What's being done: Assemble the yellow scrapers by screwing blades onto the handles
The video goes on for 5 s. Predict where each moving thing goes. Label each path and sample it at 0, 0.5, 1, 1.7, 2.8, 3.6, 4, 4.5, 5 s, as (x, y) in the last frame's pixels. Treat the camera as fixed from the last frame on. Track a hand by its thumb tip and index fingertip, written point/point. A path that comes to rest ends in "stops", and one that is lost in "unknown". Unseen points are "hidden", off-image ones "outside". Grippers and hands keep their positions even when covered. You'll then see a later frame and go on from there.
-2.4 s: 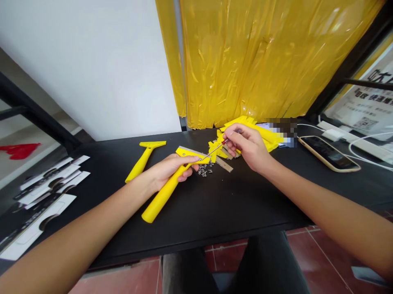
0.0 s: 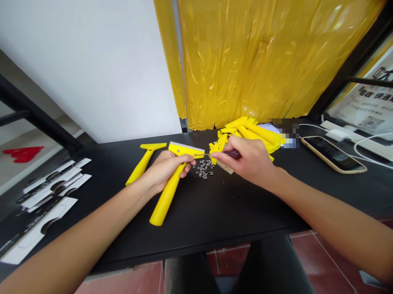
yellow scraper with blade: (174, 181) (172, 179) (159, 182) (167, 153) (167, 148) (169, 163) (164, 155) (167, 150) (169, 154)
small red-handled screwdriver: (220, 154) (214, 152) (210, 154) (210, 152) (207, 152) (209, 153) (206, 155) (209, 149) (208, 154)
left hand: (196, 158)/(195, 164) (192, 155)/(189, 161) (185, 150)/(180, 157) (183, 148)/(187, 140) (180, 146)/(185, 138) (182, 156)/(187, 145) (180, 151)/(182, 142) (181, 148)/(182, 138) (179, 152)/(180, 141)
right hand: (213, 154)/(226, 155) (213, 153)/(221, 157) (211, 158)/(214, 165) (209, 154)/(214, 155) (209, 155)/(211, 165) (208, 156)/(213, 160) (209, 158)/(216, 170) (210, 156)/(213, 162) (209, 156)/(218, 170)

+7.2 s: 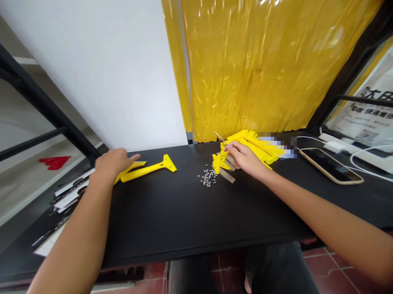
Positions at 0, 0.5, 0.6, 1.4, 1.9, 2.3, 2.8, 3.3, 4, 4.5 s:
yellow scraper with blade: (119, 175) (114, 181) stops
yellow scraper handle: (149, 169) (156, 168) (154, 166) (179, 189) (182, 192) (185, 194) (184, 195) stops
small red-handled screwdriver: (226, 145) (225, 166) (222, 168) (221, 174) (222, 165) (220, 164) (228, 170) (232, 174) (230, 178) (231, 160)
metal scraper blade: (227, 176) (227, 176) (227, 176) (227, 176) (227, 176) (227, 176) (227, 176) (227, 176) (222, 170) (220, 163)
left hand: (143, 156)/(131, 156) (170, 166)/(176, 158) (174, 163)/(177, 157) (197, 167)/(197, 175) (195, 165)/(194, 174) (201, 169)/(199, 180) (202, 170)/(197, 180) (203, 171)/(196, 182) (203, 171)/(198, 179) (203, 170)/(198, 175)
right hand: (226, 147)/(226, 154) (222, 170)/(221, 169) (221, 172)/(217, 172) (221, 176)/(216, 176) (214, 167)/(221, 164) (217, 167)/(224, 163) (227, 173)/(234, 172) (234, 178)/(240, 175) (237, 175)/(240, 176) (225, 166)/(235, 172)

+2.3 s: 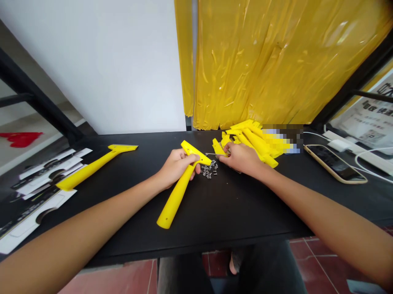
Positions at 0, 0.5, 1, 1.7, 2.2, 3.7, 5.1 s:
yellow scraper handle: (182, 185) (181, 186) (177, 187) (177, 188) (178, 185) (181, 199) (176, 192)
small red-handled screwdriver: (221, 154) (230, 161) (233, 166) (231, 170) (236, 150) (211, 177) (218, 162)
metal scraper blade: (232, 169) (232, 169) (232, 169) (226, 161) (227, 152) (205, 165) (210, 166)
left hand: (202, 157)/(199, 170) (203, 159)/(198, 169) (205, 160)/(196, 171) (205, 159)/(198, 169) (205, 159)/(198, 164) (213, 165)/(206, 178) (212, 166)/(206, 175)
right hand: (218, 157)/(225, 154) (229, 164)/(236, 164) (236, 170)/(242, 167) (240, 167)/(242, 169) (230, 156)/(239, 163) (210, 171)/(215, 172) (212, 172)/(219, 176)

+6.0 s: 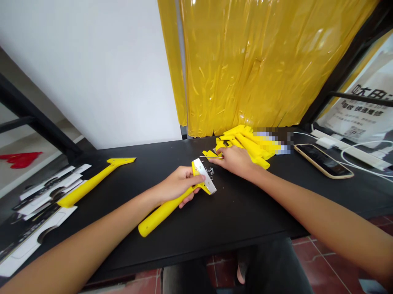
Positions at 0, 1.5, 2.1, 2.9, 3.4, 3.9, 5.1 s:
small red-handled screwdriver: (216, 157) (212, 163) (209, 168) (212, 166) (212, 167) (214, 161) (212, 168)
yellow blade clamp plate: (212, 155) (204, 167) (203, 169) (203, 172) stops
left hand: (209, 177)/(201, 186) (200, 174)/(196, 182) (206, 171)/(199, 180) (203, 174)/(199, 180) (201, 178)/(198, 182) (207, 177)/(198, 185) (207, 177)/(198, 186)
right hand: (210, 161)/(218, 157) (204, 174)/(215, 174) (203, 176)/(210, 178) (205, 171)/(205, 168) (203, 177)/(208, 176) stops

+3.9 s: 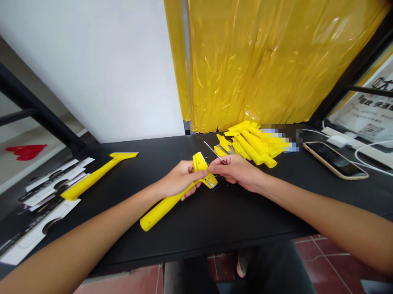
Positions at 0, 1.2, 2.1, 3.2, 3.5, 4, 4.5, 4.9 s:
small red-handled screwdriver: (219, 157) (217, 165) (216, 160) stops
metal scraper blade: (205, 171) (207, 171) (209, 170) (210, 167) (211, 169) (214, 167) stops
left hand: (211, 173)/(201, 181) (211, 173)/(202, 182) (212, 173)/(202, 183) (211, 169)/(206, 169) (212, 173)/(207, 179) (212, 172)/(210, 174) (212, 174)/(208, 178) (211, 175)/(209, 178)
right hand: (207, 170)/(211, 171) (208, 173)/(210, 171) (208, 169)/(214, 172) (212, 163)/(216, 171) stops

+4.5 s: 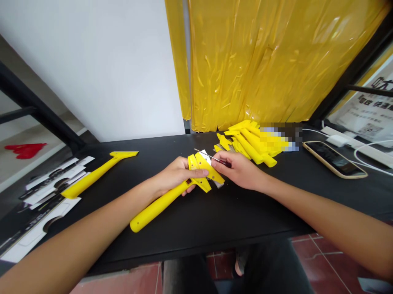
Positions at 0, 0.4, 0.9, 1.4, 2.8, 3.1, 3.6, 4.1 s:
yellow scraper handle: (167, 198) (167, 199) (166, 199) (167, 199) (168, 204) (169, 204) (176, 198) (175, 198)
left hand: (211, 174)/(208, 177) (211, 174)/(209, 178) (211, 175)/(209, 177) (210, 171)/(206, 174) (212, 177)/(210, 175) (211, 175)/(209, 173) (212, 173)/(211, 169) (209, 163)/(209, 171)
right hand: (212, 164)/(217, 171) (213, 162)/(217, 168) (212, 165)/(212, 171) (212, 162)/(215, 168) (209, 164)/(206, 169) (208, 169)/(207, 170) (212, 164)/(204, 161) (211, 163)/(206, 168)

